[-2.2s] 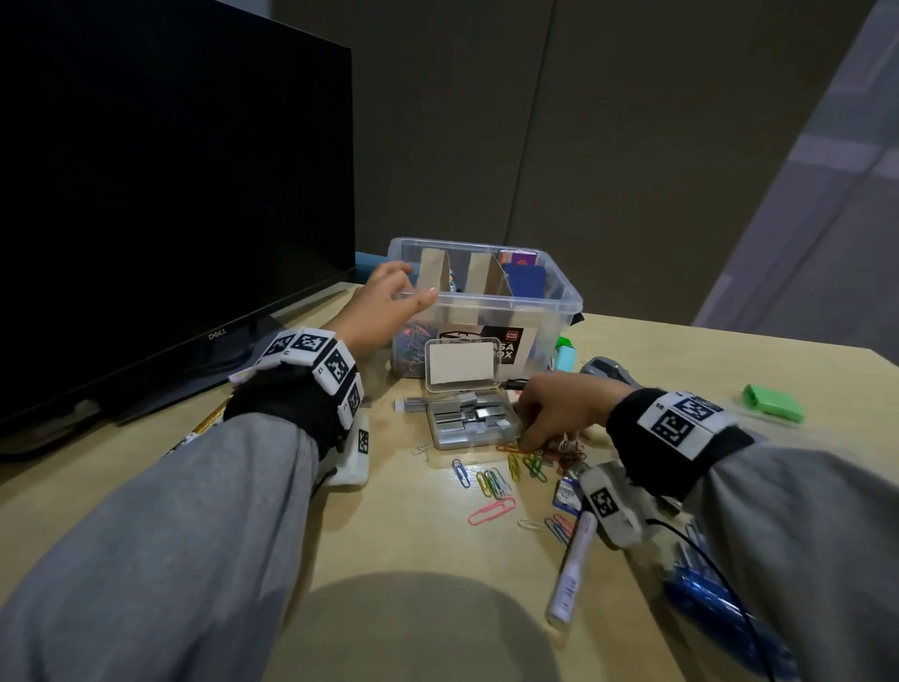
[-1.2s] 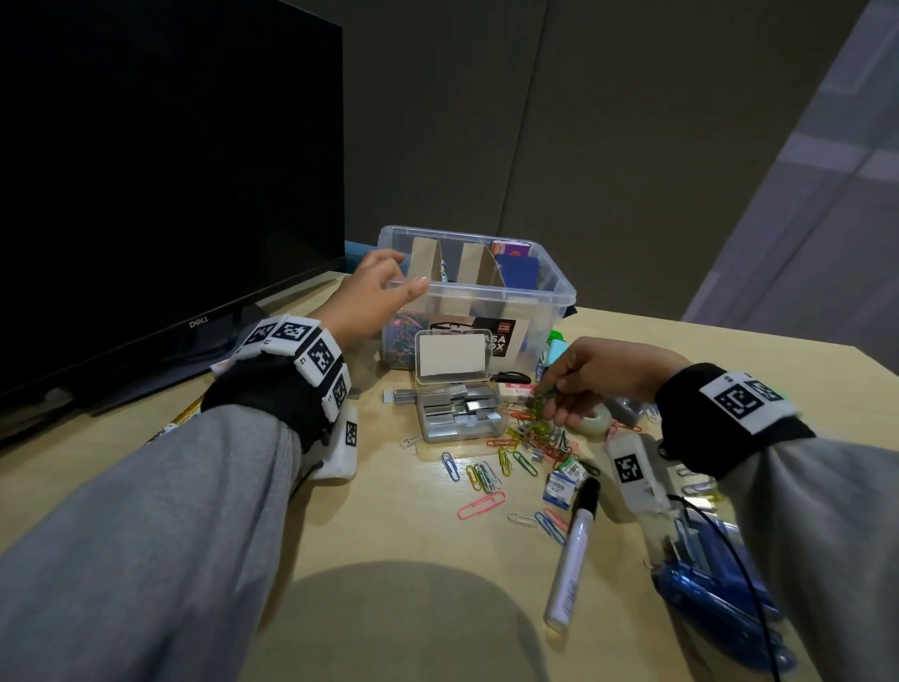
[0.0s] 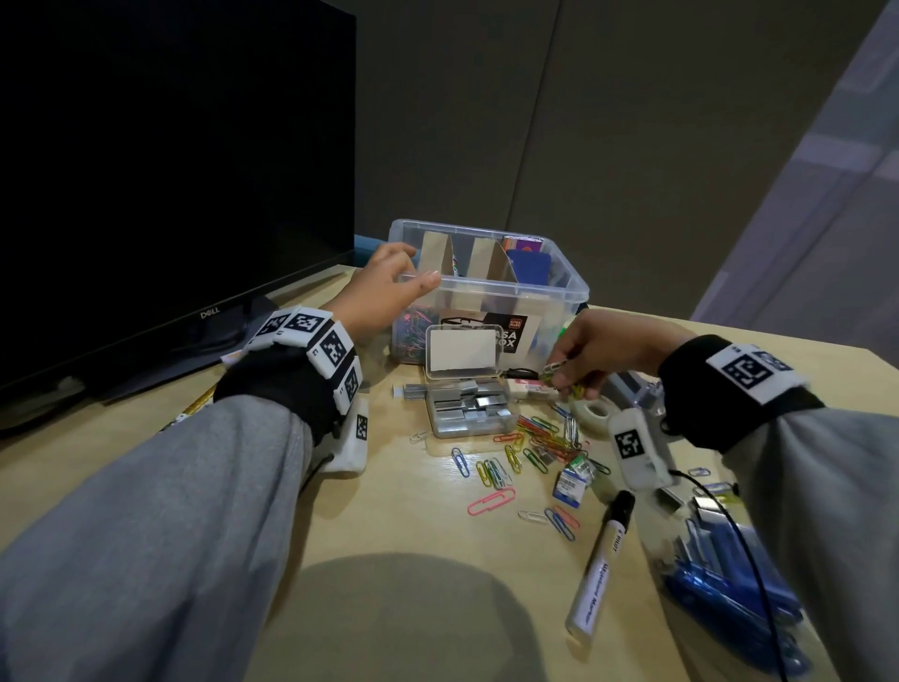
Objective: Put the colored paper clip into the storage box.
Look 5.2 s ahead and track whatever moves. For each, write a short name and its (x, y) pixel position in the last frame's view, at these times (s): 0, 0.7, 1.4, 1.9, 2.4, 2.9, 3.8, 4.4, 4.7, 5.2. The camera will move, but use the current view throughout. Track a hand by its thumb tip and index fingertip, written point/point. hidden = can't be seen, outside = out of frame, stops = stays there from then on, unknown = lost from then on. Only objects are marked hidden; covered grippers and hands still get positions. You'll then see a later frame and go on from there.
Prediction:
few green and white paper clips: (552, 370) (421, 255) hidden hidden hidden hidden hidden hidden hidden hidden
few colored paper clips: hidden hidden (540, 425) (528, 432) (552, 358) (438, 229) hidden hidden hidden hidden
right hand: (557, 383)/(553, 387) (421, 248)/(426, 242) (551, 396)/(558, 399) (520, 433)/(527, 415) (552, 361)/(556, 363) (441, 238)/(450, 244) (562, 424)/(544, 406) (532, 459)/(519, 443) (504, 435)/(528, 431) (535, 428)/(551, 429)

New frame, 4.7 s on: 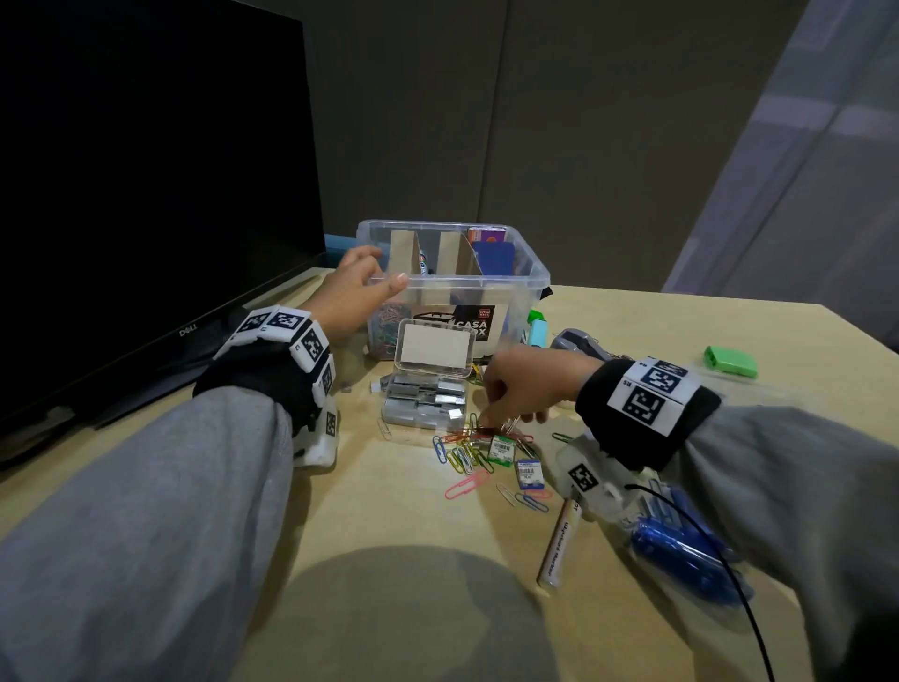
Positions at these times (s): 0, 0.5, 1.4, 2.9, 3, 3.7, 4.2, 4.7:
small green sharpener: (501, 450) (501, 450) (526, 391) hidden hidden (519, 394) stops
few red and orange paper clips: hidden hidden (495, 430) (484, 424) (491, 419) (495, 371) stops
right hand: (481, 421)/(504, 414) (509, 411)/(524, 411) (532, 396)/(534, 388) (497, 428)/(494, 419) (503, 424)/(501, 414) (515, 373)/(502, 373) (512, 363)/(504, 366) (508, 366)/(503, 369)

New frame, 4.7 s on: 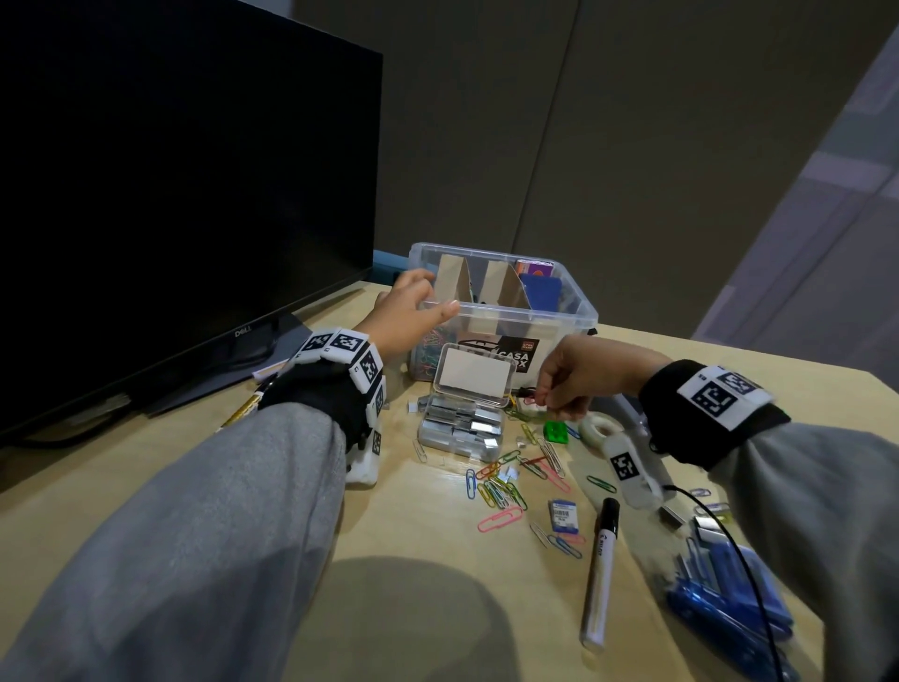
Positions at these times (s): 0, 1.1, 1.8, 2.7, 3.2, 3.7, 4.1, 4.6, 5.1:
clear hinged staple case: (466, 406) (466, 406) (469, 404) (516, 393) stops
silver staple strip: hidden hidden hidden (443, 411) (478, 381) (499, 389) (505, 407) (510, 412) (512, 401)
left hand: (457, 302)/(441, 317) (457, 310)/(447, 285) (416, 411)/(427, 385) (437, 414)/(431, 401) (471, 391)/(472, 375) (496, 407)/(494, 391) (481, 399)/(482, 395) (490, 415)/(499, 413) (509, 407)/(508, 398)
right hand: (549, 402)/(544, 405) (488, 274)/(476, 272) (501, 372)/(508, 377) (526, 340)/(535, 350) (478, 389)/(471, 376) (506, 393)/(508, 392) (530, 414)/(535, 418) (521, 412)/(524, 423) (516, 394)/(512, 388)

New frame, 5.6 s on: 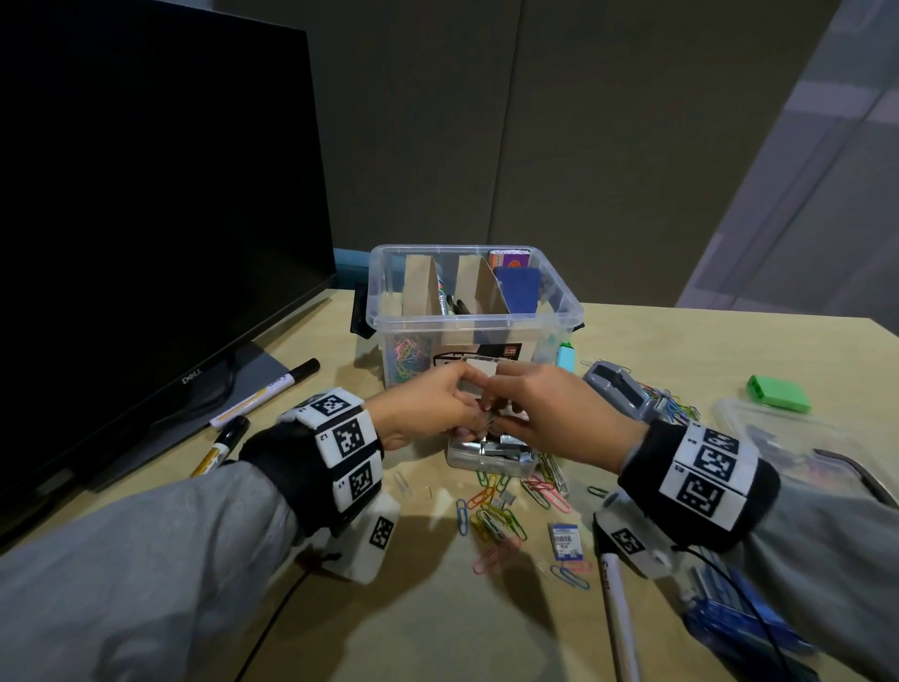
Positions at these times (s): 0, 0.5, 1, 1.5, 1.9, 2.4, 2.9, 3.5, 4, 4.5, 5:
silver staple strip: (489, 418) (488, 416) (483, 422) (480, 417) (463, 416) (468, 426) hidden hidden hidden hidden hidden
short silver staple strip: (396, 437) (396, 437) (396, 437) (396, 437) (396, 437) (396, 437) (397, 440) (410, 387) (464, 383) (508, 414) (491, 432)
left hand: (479, 427)/(492, 391) (476, 420)/(482, 398) (461, 420)/(474, 403) (462, 426)/(475, 404) (454, 422)/(459, 394) (387, 442)/(390, 424) (403, 435)/(406, 426) (421, 377)/(425, 373) (366, 447)/(369, 429) (437, 410)/(444, 413) (460, 427)/(472, 421)
right hand: (486, 422)/(477, 398) (491, 421)/(485, 413) (502, 439)/(500, 434) (478, 428)/(479, 417) (461, 421)/(465, 421) (458, 425)/(464, 420) (468, 415)/(472, 414) (409, 393)/(411, 374) (465, 381)/(454, 379) (509, 416)/(513, 426) (489, 425)/(497, 423)

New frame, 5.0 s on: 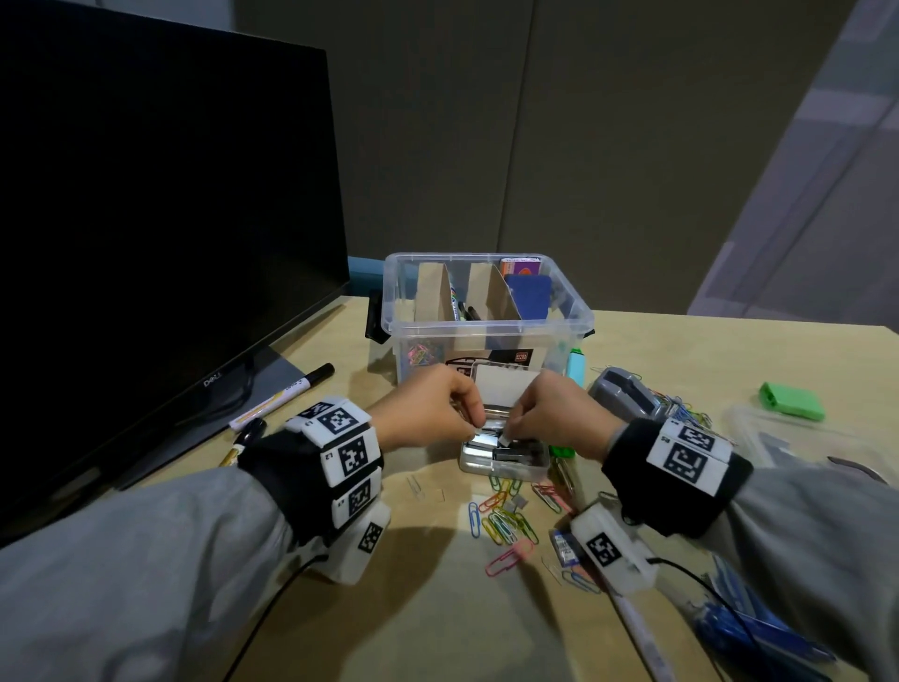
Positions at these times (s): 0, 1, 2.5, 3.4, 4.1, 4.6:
left hand: (472, 431)/(484, 424) (465, 441)/(477, 435) (499, 451)/(502, 428) (528, 503)/(510, 485) (518, 484)/(511, 465) (496, 428)/(497, 423)
right hand: (501, 429)/(509, 428) (498, 430)/(515, 435) (511, 448)/(508, 443) (529, 490)/(542, 486) (557, 439)/(559, 435) (530, 398)/(517, 390)

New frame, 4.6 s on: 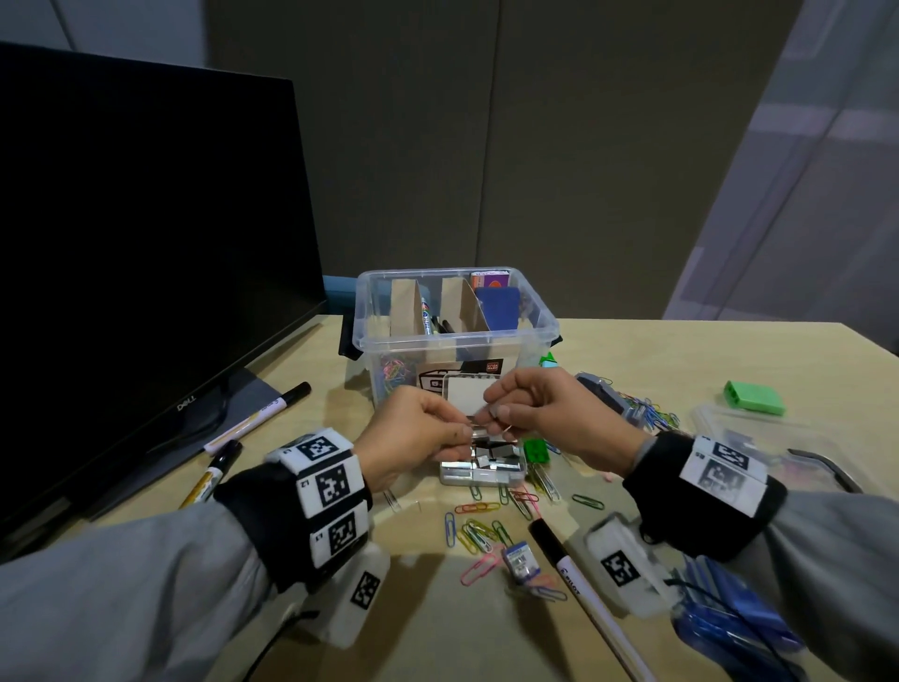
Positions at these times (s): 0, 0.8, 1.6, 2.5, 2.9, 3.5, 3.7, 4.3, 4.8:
bunch of pink and white paper clips: (527, 499) (527, 499) (527, 499) (527, 499) (526, 503) (577, 473) (580, 450) (432, 317) (396, 384)
left hand: (468, 437)/(468, 433) (458, 446)/(456, 441) (477, 456)/(486, 446) (479, 346)/(484, 327) (472, 385)/(462, 322) (463, 386)/(462, 317) (450, 349)/(447, 298) (415, 352)/(373, 290) (414, 350)/(379, 296)
right hand: (499, 406)/(487, 399) (466, 443)/(460, 451) (487, 435)/(486, 440) (555, 456)/(571, 453) (503, 510)/(519, 462) (560, 473)/(570, 468) (559, 452)/(573, 448) (414, 303)/(423, 308) (419, 297)/(424, 302)

